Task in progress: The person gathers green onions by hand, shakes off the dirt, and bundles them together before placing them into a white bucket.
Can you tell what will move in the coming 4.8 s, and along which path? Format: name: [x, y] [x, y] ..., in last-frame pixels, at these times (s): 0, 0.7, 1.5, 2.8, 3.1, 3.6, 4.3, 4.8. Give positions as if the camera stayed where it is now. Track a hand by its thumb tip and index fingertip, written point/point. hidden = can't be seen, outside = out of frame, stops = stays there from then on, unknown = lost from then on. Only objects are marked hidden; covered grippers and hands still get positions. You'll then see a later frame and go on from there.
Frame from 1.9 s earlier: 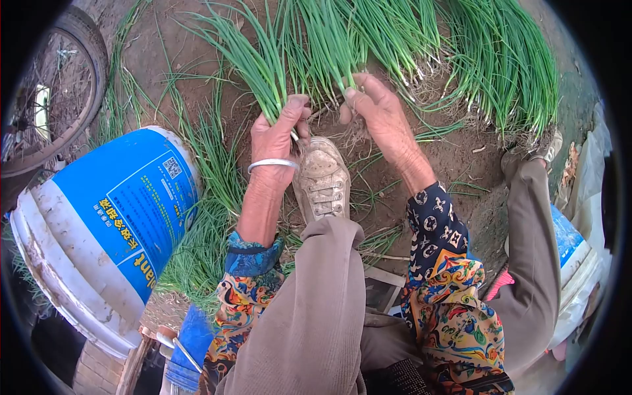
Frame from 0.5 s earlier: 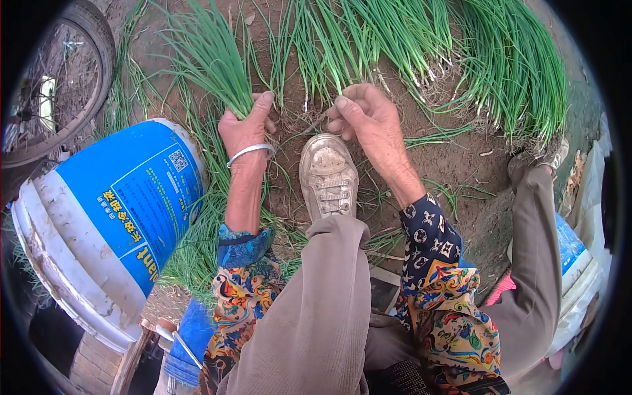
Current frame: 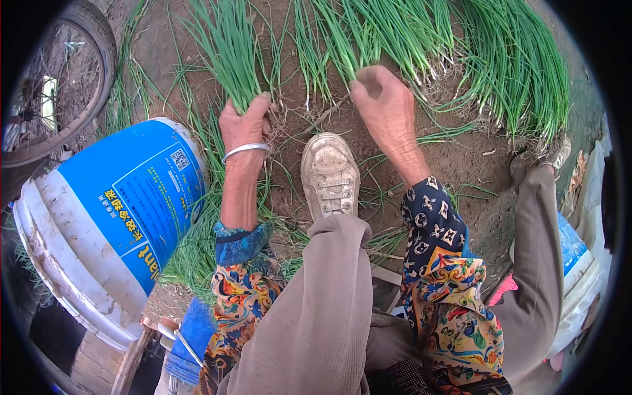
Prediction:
bunch of green onions: [237, 74] [284, 76] [289, 57] [305, 69] [276, 72] [286, 68] [246, 75] [293, 78]
left hand: [267, 95]/[261, 95] [313, 97]/[307, 93] [312, 74]/[314, 76] [336, 93]/[329, 87] [315, 90]/[316, 87] [314, 87]/[311, 88] [276, 82]/[281, 91] [318, 110]/[312, 108]
right hand: [357, 85]/[363, 82] [324, 114]/[329, 108] [402, 66]/[389, 56] [355, 107]/[360, 102] [386, 81]/[395, 80] [402, 69]/[415, 58] [362, 87]/[373, 84] [339, 123]/[345, 119]

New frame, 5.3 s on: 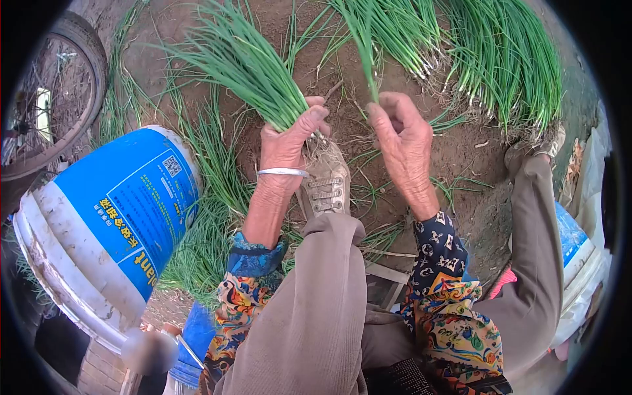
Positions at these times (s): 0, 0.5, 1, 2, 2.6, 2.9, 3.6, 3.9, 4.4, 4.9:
bunch of green onions: [267, 81] [273, 83] [271, 83] [233, 89] [246, 91] [202, 97] [225, 85] [278, 79] [297, 77] [292, 82]
left hand: [317, 108]/[314, 101] [314, 105]/[315, 105] [314, 105]/[313, 107] [270, 105]/[269, 94] [276, 115]/[278, 107] [222, 129]/[231, 98] [249, 101]/[266, 93] [329, 101]/[324, 95] [344, 100]/[337, 98] [342, 104]/[336, 103]
right hand: [375, 111]/[378, 105] [366, 68]/[379, 65] [381, 98]/[392, 97] [374, 54]/[379, 48] [321, 122]/[304, 90] [312, 111]/[312, 99] [392, 79]/[399, 72] [389, 88]/[395, 88] [416, 72]/[423, 65] [391, 98]/[386, 96]

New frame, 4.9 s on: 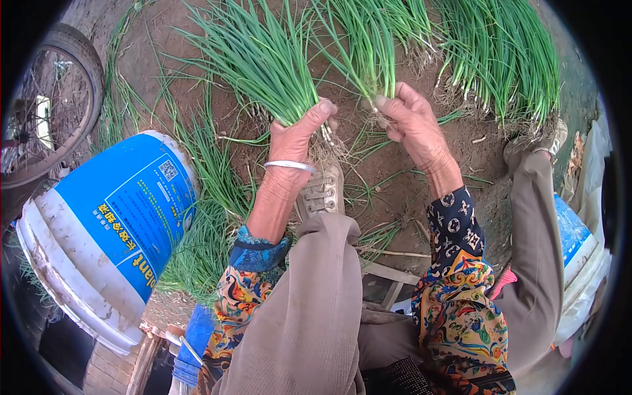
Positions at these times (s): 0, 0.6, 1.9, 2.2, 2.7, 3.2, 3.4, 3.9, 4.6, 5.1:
bunch of green onions: [278, 84] [285, 84] [263, 88] [271, 85] [234, 90] [276, 86] [273, 86] [205, 90] [173, 97] [229, 94]
left hand: [329, 104]/[324, 103] [335, 108]/[327, 101] [313, 110]/[302, 104] [312, 113]/[305, 106] [276, 104]/[278, 107] [319, 111]/[308, 102] [309, 110]/[299, 99] [238, 103]/[248, 103] [234, 104]/[232, 85] [273, 107]/[276, 96]
right hand: [380, 95]/[376, 93] [385, 99]/[388, 96] [344, 116]/[354, 114] [330, 120]/[337, 114] [382, 61]/[381, 67] [327, 132]/[328, 104] [320, 142]/[320, 116] [310, 93]/[318, 59] [384, 51]/[390, 49] [358, 94]/[364, 89]

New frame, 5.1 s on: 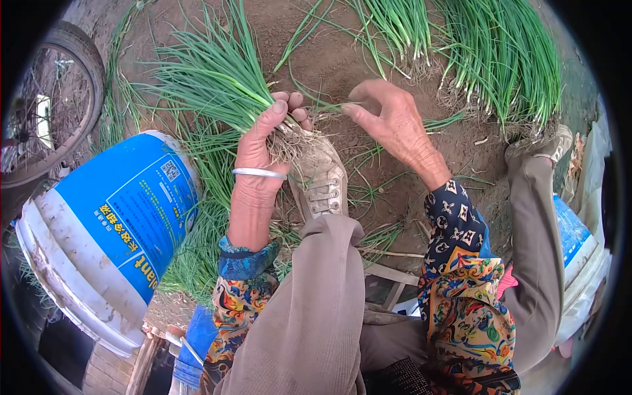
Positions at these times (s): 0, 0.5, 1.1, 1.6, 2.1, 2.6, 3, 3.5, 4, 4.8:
bunch of green onions: [235, 94] [242, 92] [279, 84] [282, 85] [189, 91] [224, 89] [256, 85] [227, 86] [208, 107] hidden
left hand: [280, 107]/[282, 97] [287, 107]/[293, 100] [331, 109]/[325, 97] [326, 110]/[320, 102] [252, 95]/[250, 83] [273, 97]/[277, 85] [310, 100]/[302, 92] [283, 103]/[286, 95] [315, 166]/[304, 116] unknown
right hand: [364, 95]/[369, 90] [407, 51]/[411, 47] [347, 104]/[334, 108] [341, 116]/[336, 124] [371, 105]/[370, 97] [403, 60]/[408, 53] [364, 78]/[367, 80] [396, 55]/[407, 50] [368, 182]/[365, 158] unknown

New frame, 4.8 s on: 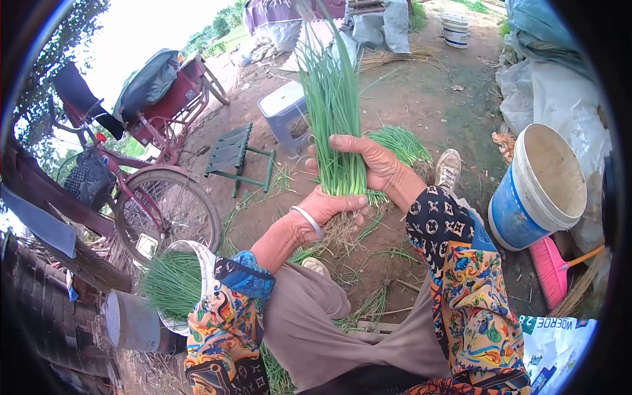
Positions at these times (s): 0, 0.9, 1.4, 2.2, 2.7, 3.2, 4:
bunch of green onions: [339, 143] [349, 134] [365, 147] [340, 142] [312, 158] [313, 177] [321, 210]
left hand: [360, 199]/[362, 196] [305, 166]/[333, 177] [324, 191]/[324, 201] [313, 167]/[350, 181] [352, 211]/[337, 188] [278, 204]/[265, 192] [321, 242]/[346, 223]
right hand: [334, 137]/[314, 138] [333, 141]/[338, 139] [351, 128]/[353, 129] [341, 144]/[345, 142] [293, 183]/[298, 172] [296, 182]/[302, 175] [307, 200]/[307, 209]

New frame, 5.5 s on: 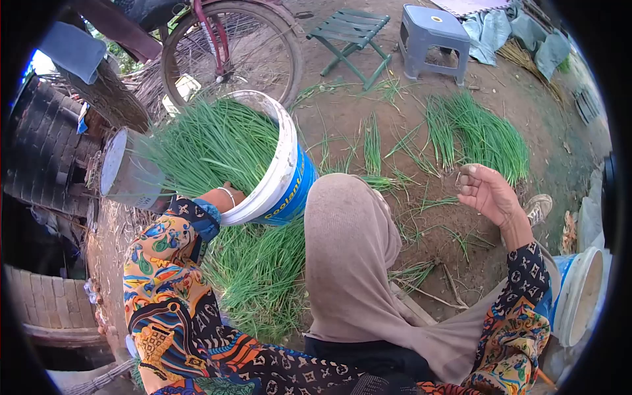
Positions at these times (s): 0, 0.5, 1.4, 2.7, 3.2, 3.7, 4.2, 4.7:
bunch of green onions: [202, 170] [208, 160] [202, 165] [206, 140] stops
single green onion: [402, 142] [402, 142] [402, 142] [402, 142] [402, 142] [402, 142] [407, 138] [395, 118]
left hand: [238, 208]/[237, 207] [236, 202]/[235, 200] [238, 207]/[248, 201] [245, 146]/[245, 154] [243, 143]/[243, 153] [326, 114]/[319, 117] [390, 156]/[386, 152] [388, 134]/[386, 136]
right hand: [473, 166]/[465, 168] [479, 168]/[473, 169] [466, 169]/[462, 170] [473, 174]/[469, 173] [481, 178]/[478, 177] [493, 195]/[493, 197] [459, 178]/[457, 182] [455, 153]/[456, 155]

